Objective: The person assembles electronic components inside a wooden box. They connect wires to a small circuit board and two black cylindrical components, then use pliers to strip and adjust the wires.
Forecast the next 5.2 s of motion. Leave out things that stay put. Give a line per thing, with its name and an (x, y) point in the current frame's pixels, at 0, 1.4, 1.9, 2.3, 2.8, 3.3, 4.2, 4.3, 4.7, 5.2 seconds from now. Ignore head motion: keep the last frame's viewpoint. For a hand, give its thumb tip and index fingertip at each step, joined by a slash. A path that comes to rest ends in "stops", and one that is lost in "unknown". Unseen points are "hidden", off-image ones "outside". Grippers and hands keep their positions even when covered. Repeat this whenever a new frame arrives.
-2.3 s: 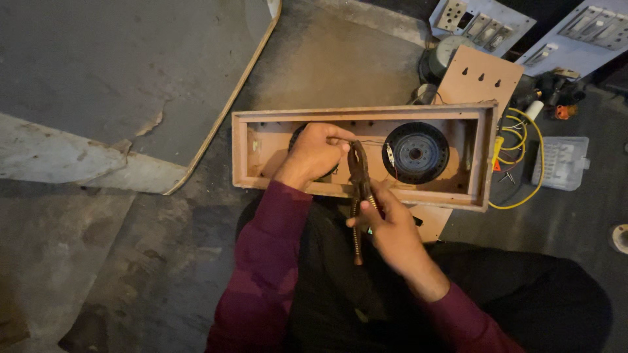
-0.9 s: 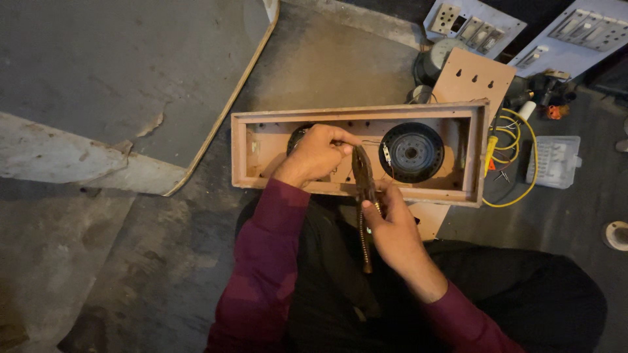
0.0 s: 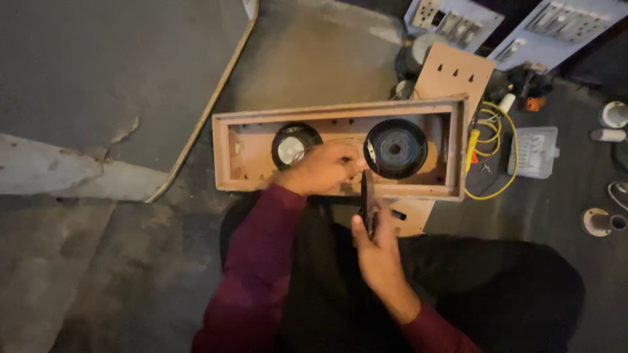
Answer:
thin speaker wires: (359, 163) (356, 136) (359, 137) (363, 141) (363, 141) (365, 141) (365, 142) (365, 142) (367, 143) (364, 137)
left hand: (364, 162)/(357, 165) (361, 106)/(342, 132) (369, 114)/(359, 127) (373, 119)/(356, 134) (374, 119)/(355, 135) (376, 119)/(354, 138) (376, 122)/(356, 136) (376, 122)/(357, 137) (378, 125)/(356, 140) (372, 112)/(374, 106)
right hand: (356, 219)/(365, 205) (368, 190)/(349, 200) (364, 194)/(347, 205) (363, 188)/(349, 202) (364, 191)/(346, 195) (363, 193)/(346, 203) (363, 192)/(350, 214) (364, 192)/(351, 209) (367, 188)/(352, 195) (355, 185)/(355, 209)

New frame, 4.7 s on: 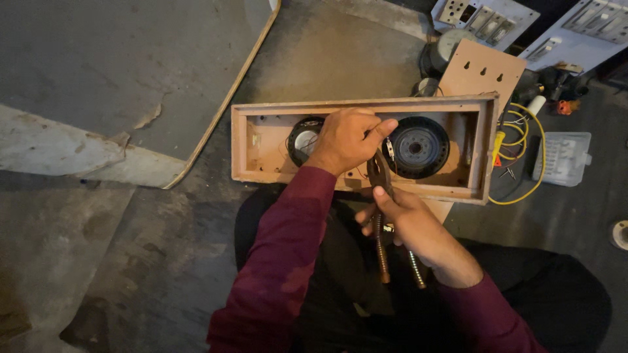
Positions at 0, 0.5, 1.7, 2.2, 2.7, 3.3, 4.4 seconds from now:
rusty pliers: (384, 208) (382, 207) (392, 199) (390, 213) (415, 222) (421, 210) (395, 213)
thin speaker wires: (382, 142) (378, 135) hidden (363, 135) (372, 131) (370, 138) (344, 139)
left hand: (394, 124)/(370, 138) (388, 109)/(390, 103) (390, 110)/(393, 102) (365, 98)/(367, 98) (372, 113)/(379, 112) (374, 140)/(376, 131) (304, 153)/(304, 140)
right hand: (380, 188)/(363, 195) (367, 185)/(366, 210) (376, 206)/(379, 221) (377, 215)/(384, 233) (410, 221)/(409, 217) (399, 220)/(405, 219) (356, 141)/(359, 134)

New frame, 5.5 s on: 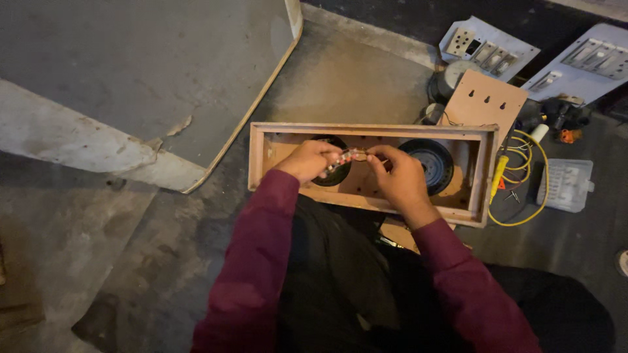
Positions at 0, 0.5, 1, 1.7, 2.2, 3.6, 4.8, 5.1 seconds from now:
black and red terminal board: (339, 160) (361, 150) stops
left hand: (339, 154)/(344, 153) (356, 141)/(364, 153) (352, 137)/(353, 153) (354, 142)/(359, 153) (358, 148)/(357, 160) (358, 142)/(363, 157) (359, 139)/(358, 158) (357, 140)/(356, 158)

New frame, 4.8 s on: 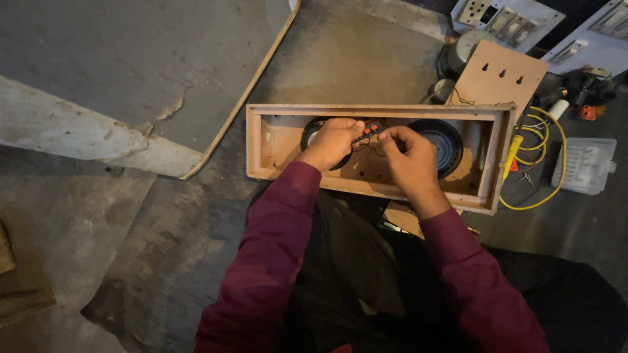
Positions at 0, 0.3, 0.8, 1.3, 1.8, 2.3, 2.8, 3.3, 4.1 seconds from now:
left hand: (363, 121)/(362, 142) (361, 122)/(360, 142) (363, 121)/(360, 143) (363, 123)/(364, 141) (364, 126)/(364, 144) (365, 128)/(369, 143) (366, 123)/(370, 138) (370, 127)/(370, 131) (347, 124)/(356, 117)
right hand: (382, 135)/(384, 136) (384, 136)/(385, 136) (385, 135)/(387, 137) (387, 135)/(388, 138) (385, 137)/(387, 139) (383, 138)/(385, 140) (382, 136)/(387, 138) (388, 131)/(388, 126) (390, 132)/(397, 120)

